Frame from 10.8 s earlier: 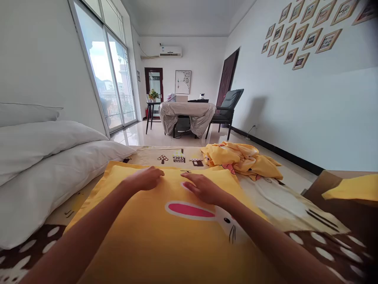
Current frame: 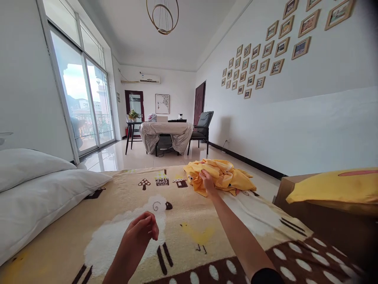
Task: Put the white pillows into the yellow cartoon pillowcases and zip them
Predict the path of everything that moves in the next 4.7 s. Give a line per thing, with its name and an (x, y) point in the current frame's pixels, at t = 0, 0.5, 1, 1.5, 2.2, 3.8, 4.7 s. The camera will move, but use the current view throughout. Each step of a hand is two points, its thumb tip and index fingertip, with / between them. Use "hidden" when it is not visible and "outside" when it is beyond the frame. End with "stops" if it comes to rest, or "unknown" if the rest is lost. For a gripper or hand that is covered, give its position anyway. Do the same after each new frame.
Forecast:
yellow cartoon pillowcase: (202, 177) (188, 204) (166, 250) (164, 249) (171, 252) (173, 258) (176, 262)
left hand: (152, 217)/(154, 223) (143, 210)/(158, 215) (131, 231)/(130, 230) (130, 231)/(128, 223) (112, 236)/(114, 219) (171, 253)/(177, 253) (176, 261)/(182, 262)
right hand: (199, 173)/(198, 170) (165, 219)/(155, 204) (203, 216)/(199, 210) (207, 225)/(207, 228) (212, 215)/(210, 205) (198, 255)/(207, 264) (211, 225)/(208, 233)

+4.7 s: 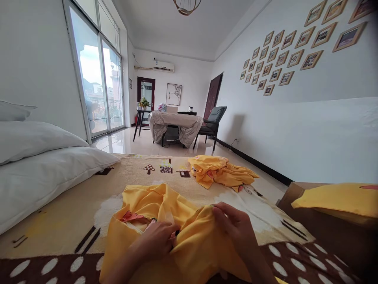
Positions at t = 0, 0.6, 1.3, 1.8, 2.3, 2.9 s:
yellow cartoon pillowcase: (174, 237) (173, 239) (168, 239) (157, 234) (158, 231) (161, 230)
left hand: (173, 236)/(179, 239) (184, 226)/(188, 220) (146, 194)/(144, 201) unknown
right hand: (212, 209)/(208, 216) (205, 223)/(195, 223) (193, 224)/(188, 225) (211, 224)/(206, 229) (217, 197)/(214, 197) (188, 254)/(193, 265)

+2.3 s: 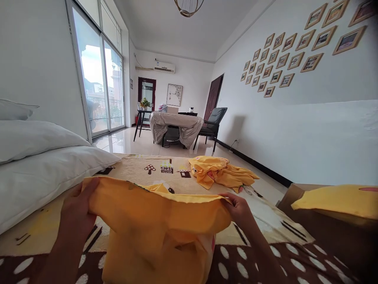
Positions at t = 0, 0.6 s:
left hand: (104, 178)/(103, 182) (198, 263)/(195, 251)
right hand: (219, 198)/(215, 198) (191, 253)/(195, 264)

